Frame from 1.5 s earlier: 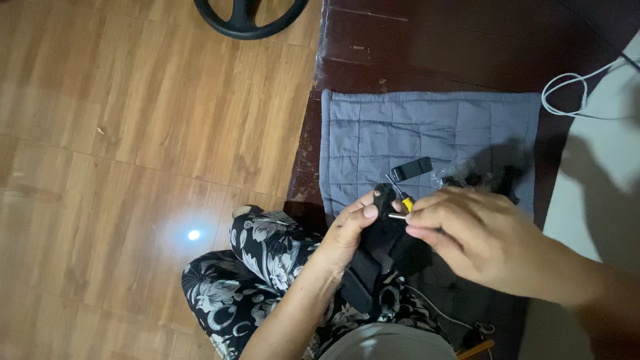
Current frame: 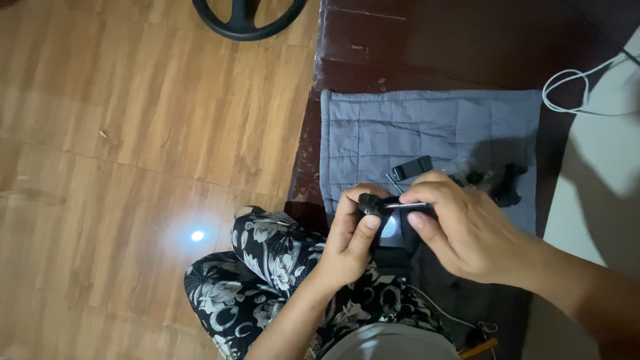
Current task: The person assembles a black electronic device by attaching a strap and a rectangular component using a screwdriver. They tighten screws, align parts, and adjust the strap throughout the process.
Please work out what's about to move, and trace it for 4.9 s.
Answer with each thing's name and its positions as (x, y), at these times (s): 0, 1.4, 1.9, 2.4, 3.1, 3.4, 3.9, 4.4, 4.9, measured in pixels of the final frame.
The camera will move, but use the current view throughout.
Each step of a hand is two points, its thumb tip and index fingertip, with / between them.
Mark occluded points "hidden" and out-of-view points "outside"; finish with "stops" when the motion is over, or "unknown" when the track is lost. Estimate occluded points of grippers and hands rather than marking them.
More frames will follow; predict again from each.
left hand: (377, 217)/(378, 200) (384, 229)/(384, 207) (385, 225)/(384, 202) (378, 222)/(377, 203) (388, 225)/(387, 204) (380, 218)/(381, 199) (387, 221)/(386, 201) (377, 213)/(378, 198) (384, 215)/(384, 197)
right hand: (413, 219)/(413, 195) (412, 229)/(421, 206) (414, 223)/(423, 199) (405, 230)/(416, 191) (410, 206)/(423, 212) (413, 224)/(417, 200) (410, 208)/(423, 200) (410, 227)/(420, 192) (424, 208)/(434, 201)

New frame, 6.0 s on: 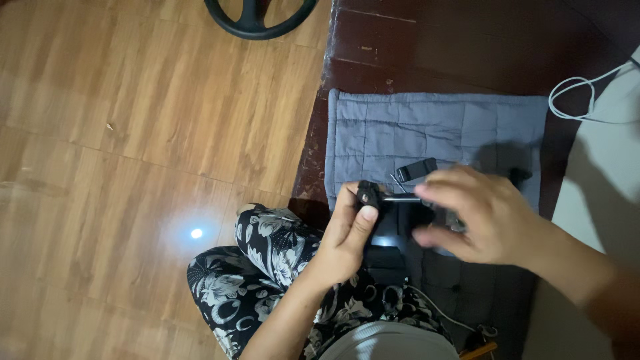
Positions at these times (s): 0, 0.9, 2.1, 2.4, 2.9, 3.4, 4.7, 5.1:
black strap camera mount: (387, 230) (396, 229) (390, 230) (395, 232) (387, 232) (399, 226) (388, 238) (392, 209)
black thumb screw: (407, 199) (413, 203) (404, 204) (412, 206) (403, 205) (413, 209) (399, 210) (400, 210)
left hand: (373, 206)/(379, 193) (387, 214)/(375, 198) (381, 212)/(376, 202) (389, 220)/(374, 203) (380, 211)/(374, 201) (395, 225)/(379, 205) (379, 209)/(390, 202) (395, 236)/(386, 206)
right hand: (429, 240)/(434, 195) (410, 210)/(415, 196) (418, 223)/(416, 197) (415, 222)/(421, 199) (402, 227)/(404, 199) (398, 191)/(416, 215) (408, 222)/(410, 201) (407, 191)/(421, 209)

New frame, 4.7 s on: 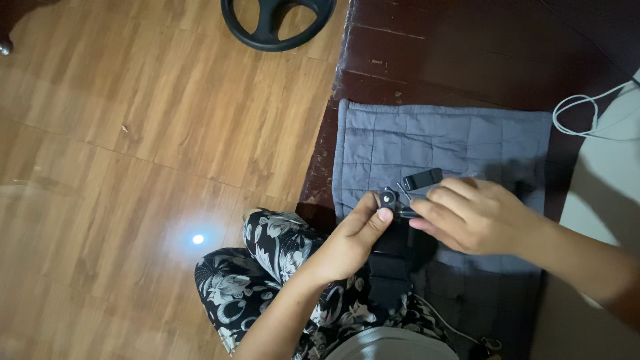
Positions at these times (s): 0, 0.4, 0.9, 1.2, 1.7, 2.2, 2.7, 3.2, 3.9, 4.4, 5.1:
black strap camera mount: (396, 240) (402, 212) (398, 240) (407, 230) (396, 235) (392, 254) (403, 249) (396, 238) (399, 251) (394, 234) (399, 239)
black thumb screw: (408, 213) (409, 213) (410, 213) (425, 211) (414, 207) (410, 227) (423, 226) (412, 211) (412, 229) (411, 210) (412, 215)
left hand: (389, 211)/(399, 206) (404, 239)/(395, 209) (393, 212)/(396, 207) (403, 224)/(392, 205) (390, 212)/(386, 202) (388, 219)/(404, 221) (402, 229)/(393, 208) (390, 215)/(389, 209) (394, 234)/(387, 225) (386, 213)/(392, 207) (394, 219)/(389, 210)
right hand: (417, 226)/(419, 204) (416, 196)/(428, 215) (413, 235)/(417, 207) (419, 219)/(426, 206) (418, 235)/(420, 202) (434, 245)/(421, 225) (426, 241)/(440, 222) (429, 198)/(431, 232) (427, 238)/(427, 238) (421, 222)/(425, 222) (417, 198)/(447, 230)

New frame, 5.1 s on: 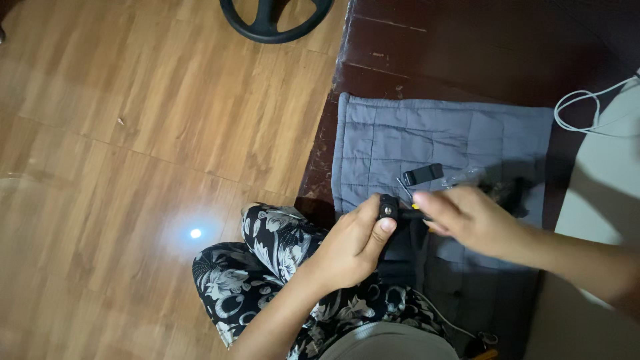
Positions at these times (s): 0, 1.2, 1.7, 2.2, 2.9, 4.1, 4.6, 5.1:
black strap camera mount: (399, 239) (401, 226) (413, 234) (398, 255) (391, 229) (378, 221) (382, 216) (382, 215)
black thumb screw: (412, 214) (434, 211) (427, 219) (420, 229) (419, 218) (401, 203) (405, 204) (400, 197)
left hand: (394, 219)/(389, 208) (391, 219)/(393, 201) (391, 230)/(407, 226) (377, 213)/(400, 225) (376, 221)/(388, 217) (360, 194)/(376, 197) (368, 200)/(379, 199) (380, 207)/(378, 190)
right hand: (417, 197)/(446, 229) (430, 225)/(428, 202) (426, 221)/(426, 207) (429, 247)/(416, 215) (422, 235)/(438, 226) (413, 237)/(425, 197) (415, 198)/(432, 226) (404, 223)/(421, 198)

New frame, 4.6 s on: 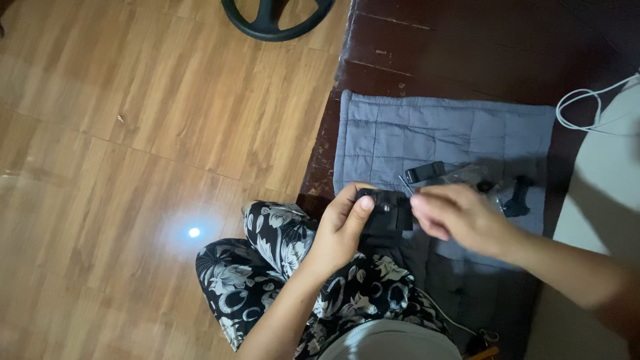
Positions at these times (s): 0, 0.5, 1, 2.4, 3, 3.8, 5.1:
black strap camera mount: (384, 215) (384, 215) (391, 219) (372, 245) (365, 243) (368, 236) (365, 229)
black thumb screw: (407, 203) (402, 197) (416, 209) (375, 219) (379, 214) (382, 210) (381, 204)
yellow-handled screwdriver: (409, 188) (409, 188) (409, 188) (437, 181) (450, 232) (463, 232) (468, 217)
left hand: (371, 199)/(381, 198) (383, 206)/(380, 189) (392, 214)/(387, 197) (354, 217)/(374, 205) (355, 216)/(373, 203) (357, 215)/(370, 199) (361, 210)/(364, 195)
right hand: (418, 198)/(433, 225) (406, 222)/(423, 198) (415, 220)/(425, 218) (435, 191)/(436, 175) (512, 251)/(483, 220) (501, 269)/(484, 223) (484, 235)/(486, 207)

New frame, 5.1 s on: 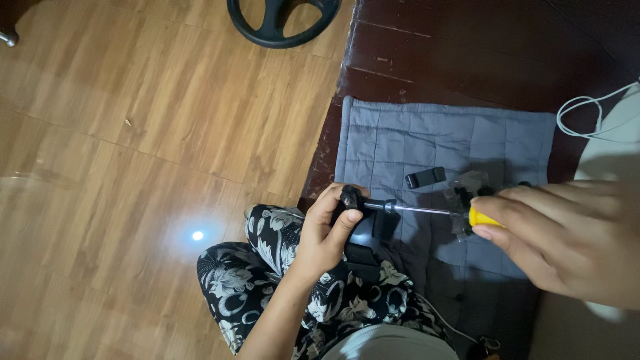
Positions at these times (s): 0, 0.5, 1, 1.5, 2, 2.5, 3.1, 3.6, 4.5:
black strap camera mount: (364, 229) (361, 228) (367, 206) (371, 211) (366, 200) (363, 178) (381, 173) (380, 179) (383, 172)
black thumb screw: (380, 205) (377, 203) (395, 195) (398, 199) (406, 186) (400, 182) (394, 199) (394, 195) (400, 198)
yellow-handled screwdriver: (462, 214) (458, 209) (420, 188) (406, 207) stops
left hand: (360, 210)/(363, 196) (359, 209)/(360, 197) (376, 207)/(364, 188) (388, 215)/(369, 195) (373, 216)/(342, 178) (382, 221)/(353, 192) (372, 173)/(372, 152) (372, 168)/(376, 160) (377, 166)/(378, 162)
right hand: (480, 234)/(482, 207) (477, 231)/(483, 204) (421, 197)/(422, 184) (432, 175)/(427, 170) (402, 194)/(398, 182) (415, 179)/(409, 191) (416, 192)/(390, 185) (420, 181)/(412, 184) (387, 212)/(391, 188)

